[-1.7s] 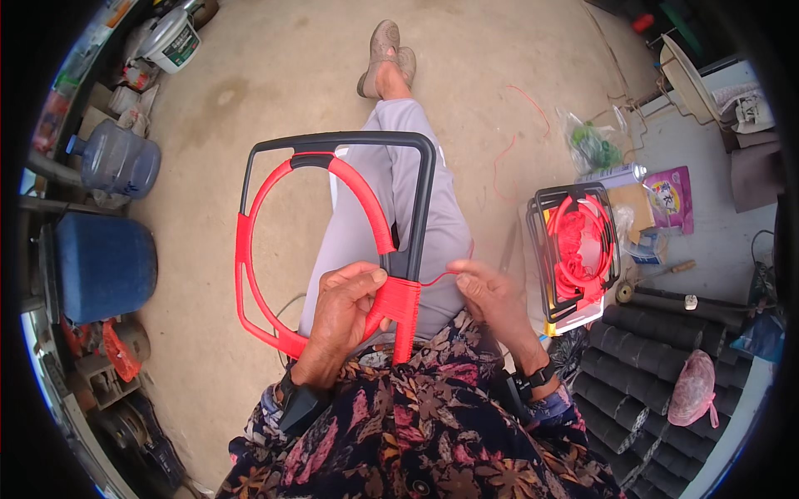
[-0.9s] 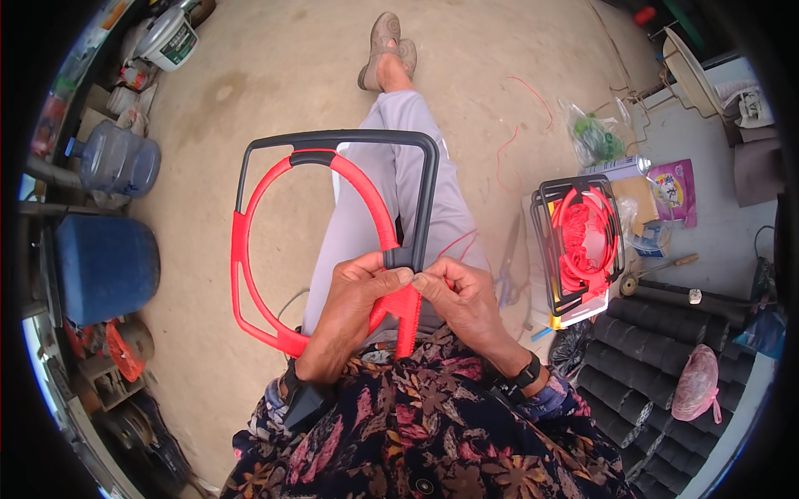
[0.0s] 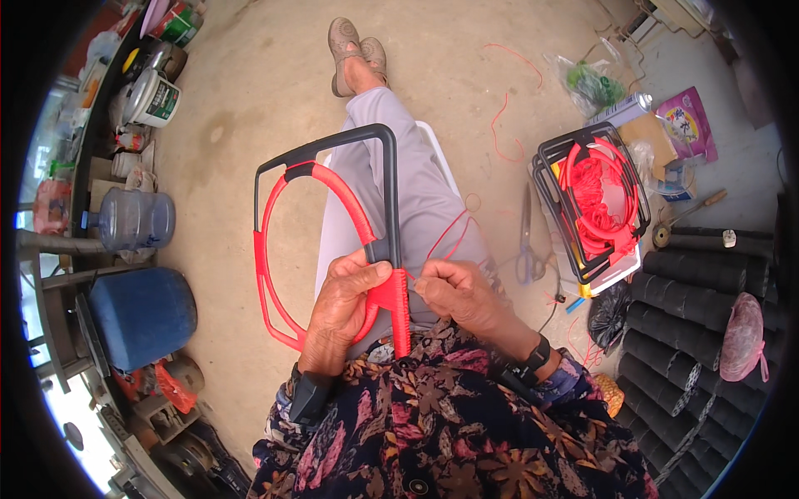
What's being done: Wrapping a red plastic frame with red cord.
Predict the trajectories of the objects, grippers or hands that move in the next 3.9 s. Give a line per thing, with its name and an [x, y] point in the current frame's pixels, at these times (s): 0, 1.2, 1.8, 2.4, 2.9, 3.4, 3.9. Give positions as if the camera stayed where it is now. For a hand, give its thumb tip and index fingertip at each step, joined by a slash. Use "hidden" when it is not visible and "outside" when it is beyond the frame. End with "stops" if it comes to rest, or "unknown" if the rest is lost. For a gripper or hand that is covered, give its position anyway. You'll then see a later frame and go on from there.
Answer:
red and black plastic frame: [328, 241] [317, 254] [331, 254] [335, 259] [335, 256] [331, 249] [321, 255]
red cord: [434, 249] [518, 256] [379, 208] [363, 244] [418, 221] [412, 225] [465, 245]
left hand: [389, 264]/[395, 254] [383, 262]/[389, 256] [408, 255]/[412, 254] [411, 257]/[416, 256] [408, 255]/[413, 256] [405, 263]/[410, 252] [391, 254]/[398, 253]
right hand: [419, 283]/[431, 302] [634, 236]/[629, 240] [390, 219]/[384, 205] [414, 248]/[415, 231] [452, 253]/[447, 238] [380, 248]/[367, 237] [530, 250]/[527, 244]

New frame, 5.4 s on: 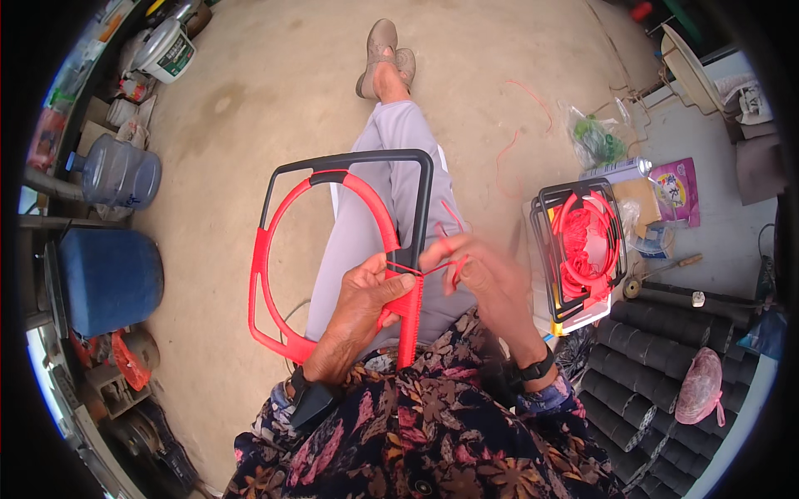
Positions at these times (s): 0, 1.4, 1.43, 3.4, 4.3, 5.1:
red and black plastic frame: [340, 256] [346, 261] [346, 262] [322, 258] [333, 245] [339, 259]
red cord: [439, 267] [450, 300] [449, 305] [471, 279] [463, 226] [410, 205]
left hand: [412, 274]/[413, 265] [423, 292]/[427, 284] [423, 292]/[426, 285] [413, 293]/[414, 287] [417, 268]/[418, 271] [424, 261]/[423, 259]
right hand: [463, 262]/[444, 269] [458, 283]/[457, 316] [472, 281]/[467, 313] [526, 146]/[520, 131] [428, 333]/[414, 336] [370, 246]/[379, 241]

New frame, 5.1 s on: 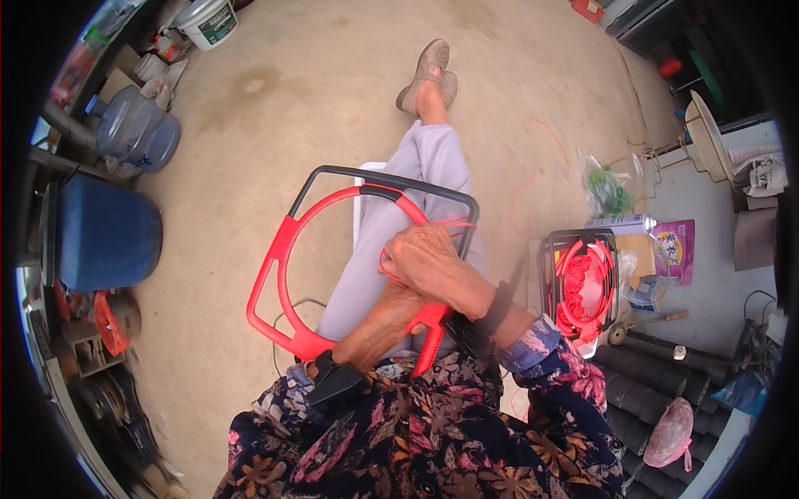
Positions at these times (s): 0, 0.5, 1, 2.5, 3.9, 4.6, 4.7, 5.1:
red and black plastic frame: [361, 266] [357, 267] [345, 260] [373, 260] [372, 263] [366, 263] [366, 265] [369, 269]
red cord: [437, 226] [454, 251] [489, 289] [460, 329] [480, 300] stops
left hand: [444, 281]/[442, 279] [438, 283]/[438, 285] [420, 279]/[422, 282] [416, 292]/[418, 293] [443, 303]/[444, 294] [409, 281]/[419, 292] [409, 285]/[418, 294] [409, 289]/[420, 298]
right hand: [393, 258]/[401, 255] [482, 255]/[474, 246] [569, 302]/[564, 302] [462, 340]/[476, 360] [452, 297]/[447, 298] [443, 296]/[448, 309] stops

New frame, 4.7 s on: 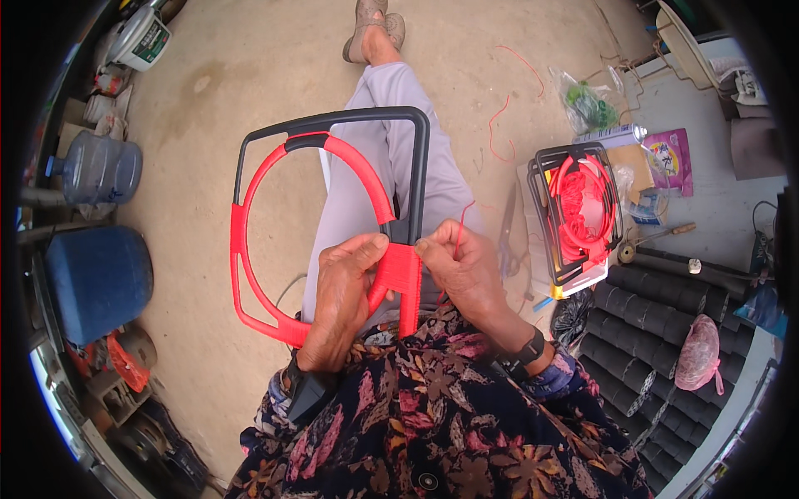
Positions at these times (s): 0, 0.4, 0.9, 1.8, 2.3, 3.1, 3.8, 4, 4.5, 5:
red and black plastic frame: [328, 226] [334, 229] [334, 222] [335, 221] [342, 226] [338, 220] [346, 214] [342, 216] [336, 223] [332, 224]
red cord: [458, 235] [460, 239] [460, 230] [476, 232] [369, 223] [433, 215] [411, 215] [403, 219] [474, 236] [483, 243]
left hand: [379, 236]/[394, 243] [383, 241]/[398, 248] [409, 231]/[413, 233] [419, 241]/[418, 245] [428, 239]/[429, 235] [434, 238]/[429, 232] [444, 249]/[438, 239] [440, 246]/[437, 235] [424, 242]/[417, 233] [416, 240]/[410, 232]
right hand: [422, 242]/[429, 255] [425, 244]/[433, 258] [425, 240]/[429, 254] [616, 129]/[591, 121] [416, 233]/[423, 224] [473, 221]/[468, 210] [399, 224]/[383, 200] [408, 246]/[394, 231] [560, 259]/[553, 255] [616, 237]/[610, 252]

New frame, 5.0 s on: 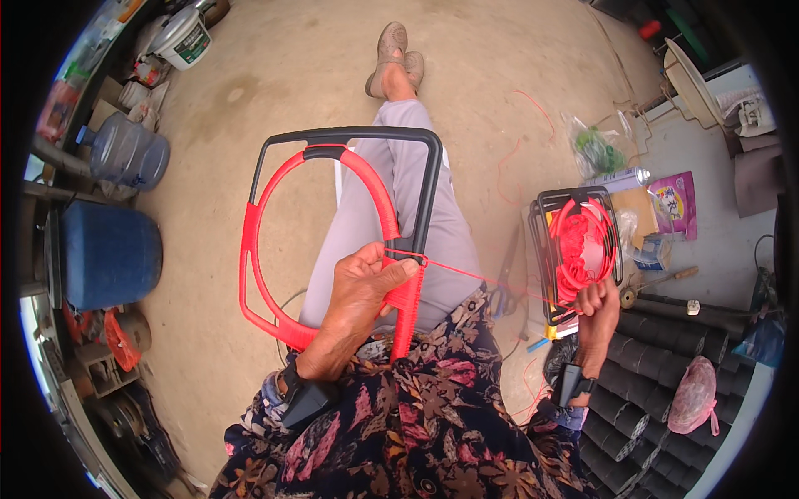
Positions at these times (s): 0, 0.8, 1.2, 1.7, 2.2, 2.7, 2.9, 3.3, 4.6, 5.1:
red cord: [481, 277] [444, 286] [454, 259] [433, 247] [438, 266] [473, 248] [431, 205] [371, 226] [478, 267] [486, 269]
left hand: [414, 263]/[410, 256] [420, 270]/[417, 257] [402, 251]/[412, 252] [399, 258]/[406, 260] [402, 256]/[410, 257] [402, 257]/[412, 256] [403, 253]/[411, 259] [405, 253]/[412, 259] [386, 243]/[395, 258] [383, 241]/[392, 258]
right hand: [610, 276]/[603, 290] [438, 312]/[463, 329] [488, 242]/[480, 264] [397, 284]/[396, 279] [499, 242]/[485, 269] [575, 197]/[556, 234] [437, 166]/[438, 217] [322, 173]/[342, 211] [589, 216]/[573, 220] [615, 273]/[613, 284]

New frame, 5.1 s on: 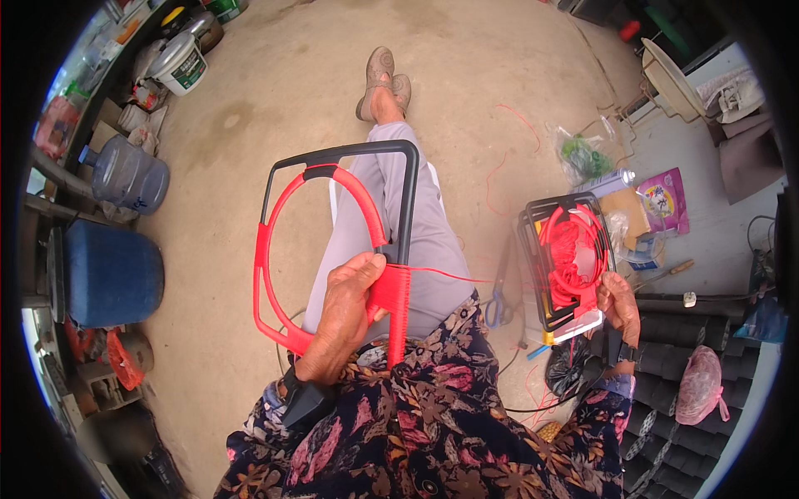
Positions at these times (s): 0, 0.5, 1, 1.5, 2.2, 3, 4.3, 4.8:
red cord: [481, 281] [474, 248] [434, 261] [440, 283] [432, 270] [437, 273] [475, 274] [450, 272]
left hand: [379, 255]/[388, 270] [383, 257]/[391, 273] [384, 263]/[398, 261] [389, 261]/[395, 244] [383, 262]/[389, 263] [379, 265]/[390, 271] [380, 260]/[392, 268] [378, 256]/[391, 264]
right hand: [607, 275]/[605, 285] [585, 206]/[578, 232] [425, 183]/[434, 226] [417, 202]/[428, 241] [420, 209]/[429, 248] [471, 248]/[474, 259] [553, 199]/[540, 218] [467, 203]/[449, 197]

